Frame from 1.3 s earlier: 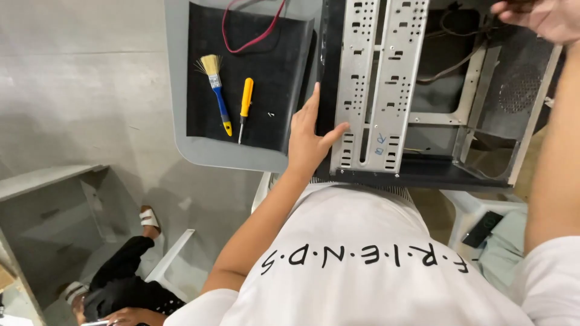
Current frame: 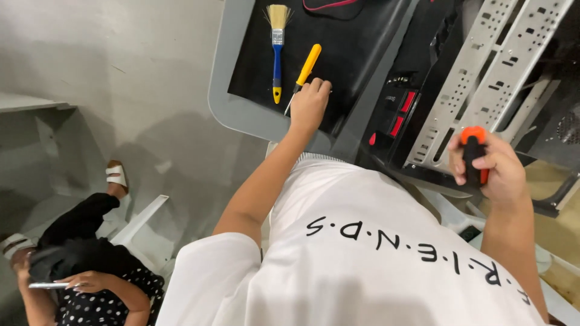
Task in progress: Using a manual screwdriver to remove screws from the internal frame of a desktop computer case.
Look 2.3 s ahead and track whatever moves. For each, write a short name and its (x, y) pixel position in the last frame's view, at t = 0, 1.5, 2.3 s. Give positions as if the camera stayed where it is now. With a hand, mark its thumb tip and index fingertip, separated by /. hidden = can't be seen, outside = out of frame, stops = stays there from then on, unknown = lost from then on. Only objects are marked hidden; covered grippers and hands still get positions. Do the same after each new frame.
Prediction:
orange and black screwdriver: (473, 149) (568, 202) (571, 216)
small silver screw: hidden (504, 139) (486, 159)
left hand: (328, 89)/(325, 90) (552, 156)/(570, 155) (532, 169)/(536, 165)
right hand: (476, 165)/(455, 149) outside/(577, 203) outside

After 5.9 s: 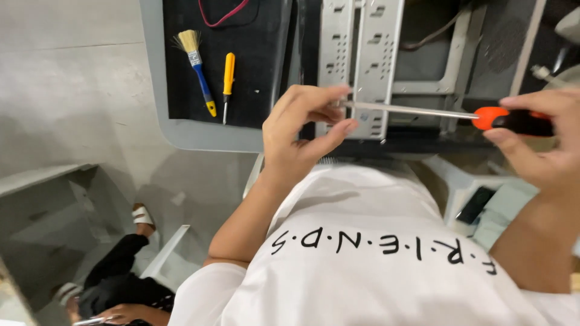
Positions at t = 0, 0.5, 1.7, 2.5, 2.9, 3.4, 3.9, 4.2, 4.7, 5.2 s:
orange and black screwdriver: (458, 115) (434, 27) (419, 69) (417, 98) (403, 98) (405, 96) (402, 95) stops
small silver screw: (341, 103) (339, 15) (336, 39) (324, 92) (317, 85) (318, 83) (319, 83) (316, 84) (321, 75) (320, 81)
left hand: (350, 120)/(341, 89) (331, 52)/(333, 39) (332, 42)/(332, 36) (308, 97)/(304, 77) (323, 94)/(294, 58) (325, 90)/(295, 56) (325, 89)/(295, 56) (325, 90)/(295, 56) (320, 77)/(321, 68) (316, 79)/(319, 77)
right hand: (489, 125)/(510, 102) (462, 36)/(474, 24) (446, 65)/(441, 62) (443, 104)/(444, 94) (428, 106)/(434, 98) (430, 104)/(436, 96) (427, 101)/(431, 94) stops

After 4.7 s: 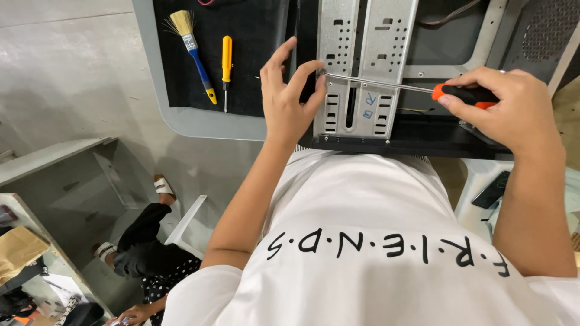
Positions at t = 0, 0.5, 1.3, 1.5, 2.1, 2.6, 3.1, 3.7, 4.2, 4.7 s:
orange and black screwdriver: (420, 90) (418, 87) (421, 78) (421, 79) (424, 79) (423, 84) (422, 87) (420, 90) (421, 82) (421, 81)
left hand: (321, 74)/(321, 64) (316, 76)/(319, 74) (316, 81)/(319, 78) (328, 85)/(325, 77) (329, 81)/(333, 77) (337, 77)/(335, 76) (342, 78)/(337, 78) (342, 76)/(335, 78) (334, 77)/(333, 78) (334, 77)/(333, 79)
right hand: (447, 100)/(452, 90) (449, 98)/(451, 86) (461, 92)/(464, 62) (461, 90)/(472, 72) (504, 68)/(507, 72) (499, 77)/(493, 85) (500, 69)/(499, 98) (505, 77)/(490, 118) (494, 89)/(496, 71) (495, 91)/(496, 72)

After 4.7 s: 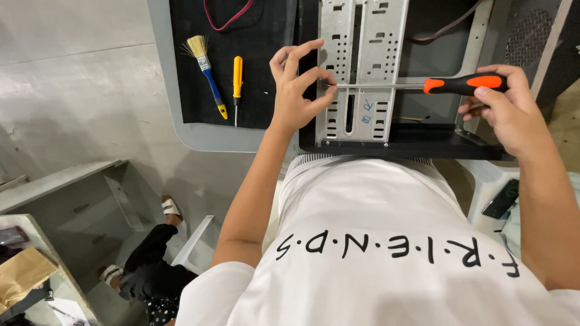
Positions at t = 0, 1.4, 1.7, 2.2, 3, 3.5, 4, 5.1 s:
orange and black screwdriver: (414, 86) (414, 89) (416, 88) (414, 86) (414, 79) (415, 80) (418, 73) (420, 87)
left hand: (333, 84)/(332, 86) (344, 82)/(336, 83) (334, 83)/(335, 84) (337, 83)/(334, 85) (343, 76)/(334, 79) (343, 77)/(338, 77) (346, 77)/(340, 77) (349, 84)/(341, 84)
right hand: (482, 90)/(482, 73) (487, 75)/(481, 90) (487, 92)/(477, 79) (485, 83)/(481, 68) (491, 62)/(483, 78) (496, 63)/(483, 85) (459, 90)/(479, 55) (462, 111)/(472, 81)

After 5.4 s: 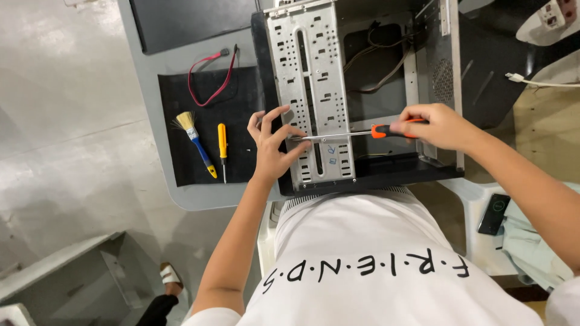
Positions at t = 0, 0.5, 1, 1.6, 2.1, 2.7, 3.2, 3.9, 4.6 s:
orange and black screwdriver: (364, 133) (362, 135) (357, 117) (360, 136) (361, 125) (354, 126) (358, 129) (354, 125) (355, 125)
left hand: (310, 138)/(302, 137) (306, 137)/(302, 138) (300, 137)/(296, 136) (304, 140)/(295, 137) (304, 141)/(296, 125) (283, 143)/(259, 120) (283, 145)/(262, 123) (282, 142)/(264, 123) (284, 148)/(261, 123)
right hand: (393, 132)/(400, 130) (396, 131)/(388, 132) (392, 114)/(383, 98) (389, 143)/(394, 132) (389, 125)/(386, 118) (390, 127)/(383, 110) (389, 139)/(390, 121) (383, 128)/(383, 114) (386, 127)/(383, 113)

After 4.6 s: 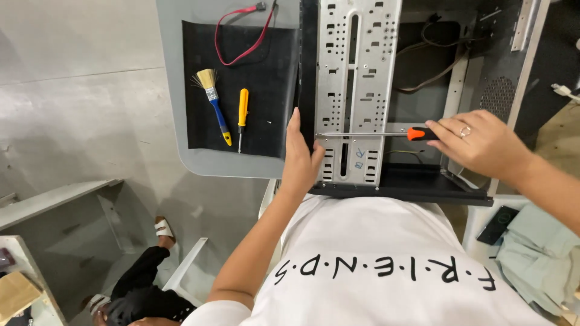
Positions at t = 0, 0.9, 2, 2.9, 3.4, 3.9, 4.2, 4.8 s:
orange and black screwdriver: (397, 134) (396, 145) (395, 141) (409, 139) (407, 141) (408, 140) (408, 140) (412, 137)
left hand: (315, 144)/(296, 113) (321, 141)/(298, 114) (360, 156)/(371, 137) (440, 144)/(440, 135) (439, 145)/(440, 135) (441, 147)/(440, 133) (440, 147)/(439, 134) (442, 138)/(443, 131)
right hand: (431, 143)/(432, 127) (427, 152)/(427, 151) (423, 153)/(434, 140) (445, 154)/(458, 134) (446, 154)/(457, 132) (447, 153)/(455, 132) (447, 153)/(455, 132) (467, 147)/(477, 130)

